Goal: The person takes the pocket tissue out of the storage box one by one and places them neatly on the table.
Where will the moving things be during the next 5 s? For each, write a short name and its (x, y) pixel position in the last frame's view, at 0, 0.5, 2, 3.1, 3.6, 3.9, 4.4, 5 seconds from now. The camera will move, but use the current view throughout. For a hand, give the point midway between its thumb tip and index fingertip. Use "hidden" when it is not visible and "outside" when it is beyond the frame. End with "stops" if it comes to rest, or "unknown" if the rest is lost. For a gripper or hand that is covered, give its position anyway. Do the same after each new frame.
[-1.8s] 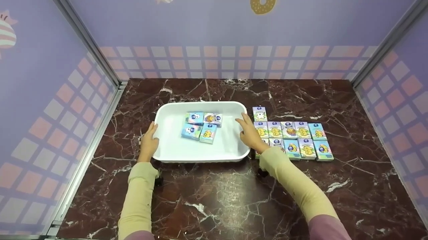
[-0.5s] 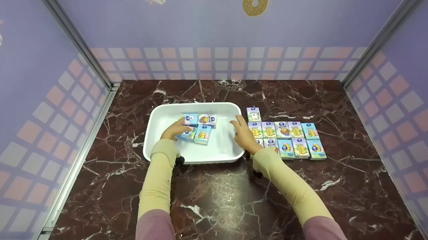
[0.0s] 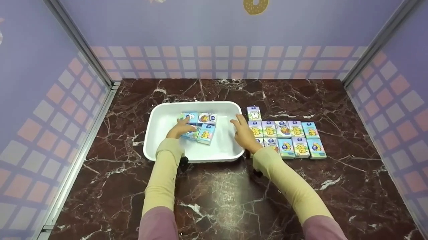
blue tissue pack with yellow cartoon: (206, 133) (219, 139) (225, 142) (223, 143) (228, 135) (242, 120) (267, 110) (268, 111)
blue tissue pack with white cartoon: (191, 133) (203, 136) (208, 137) stops
lilac tissue pack with cartoon: (208, 119) (225, 120) stops
blue tissue pack with white cartoon: (189, 118) (207, 119) stops
left hand: (191, 120) (205, 125) (159, 125) (151, 127) stops
right hand: (233, 124) (233, 124) (232, 125) (224, 141) (228, 131) (242, 118) (267, 109) (268, 110)

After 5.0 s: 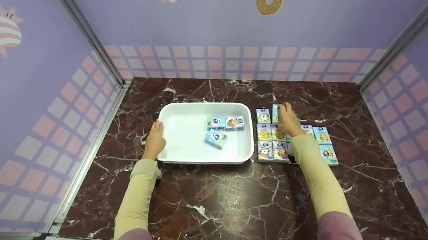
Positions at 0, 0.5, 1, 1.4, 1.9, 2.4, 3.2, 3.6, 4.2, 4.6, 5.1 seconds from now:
right hand: (277, 113) (277, 112) (275, 113) (272, 119) (270, 115) (245, 106) (218, 130) (216, 141) (218, 142) (216, 139) (219, 132)

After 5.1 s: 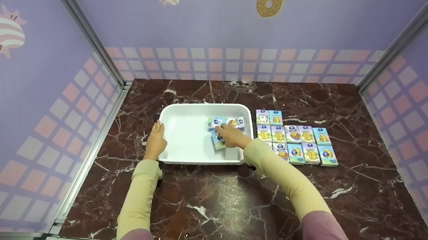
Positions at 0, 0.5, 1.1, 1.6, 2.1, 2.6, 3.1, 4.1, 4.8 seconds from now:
blue tissue pack with white cartoon: (219, 139) (228, 118) (257, 104) (278, 108) (289, 114) (291, 115) (292, 116) (289, 118) (289, 119)
right hand: (219, 133) (230, 113) (261, 100) (277, 106) (288, 110) (291, 112) (290, 114) (284, 116) (247, 109)

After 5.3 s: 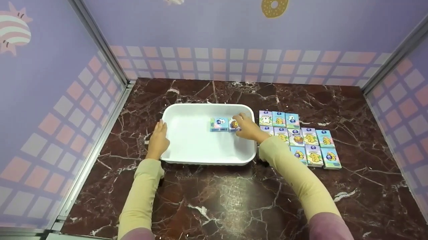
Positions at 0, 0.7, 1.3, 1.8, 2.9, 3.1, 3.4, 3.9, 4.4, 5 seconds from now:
lilac tissue pack with cartoon: (236, 125) (236, 125) (236, 127) (235, 128) (234, 131) (234, 130) (233, 131) (235, 121) (248, 111) (278, 110)
right hand: (234, 122) (231, 125) (226, 127) (226, 130) (230, 131) (228, 130) (230, 130) (234, 116) (248, 108) (278, 107)

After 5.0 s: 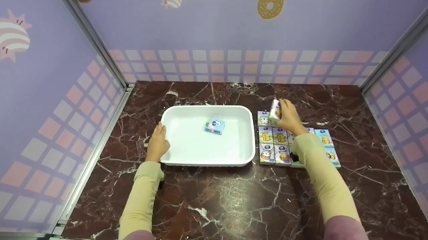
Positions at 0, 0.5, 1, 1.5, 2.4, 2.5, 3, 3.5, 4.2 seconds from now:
lilac tissue pack with cartoon: (276, 110) (296, 115) (307, 119) stops
right hand: (276, 108) (297, 112) (307, 116) (307, 116) (302, 115) (303, 116) (302, 119) (299, 122) (299, 124)

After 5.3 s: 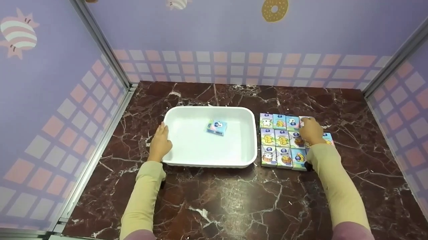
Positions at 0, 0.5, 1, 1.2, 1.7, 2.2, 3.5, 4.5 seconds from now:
right hand: (298, 120) (274, 108) (245, 112) (236, 115) (222, 118) (218, 128) (222, 137) (210, 142)

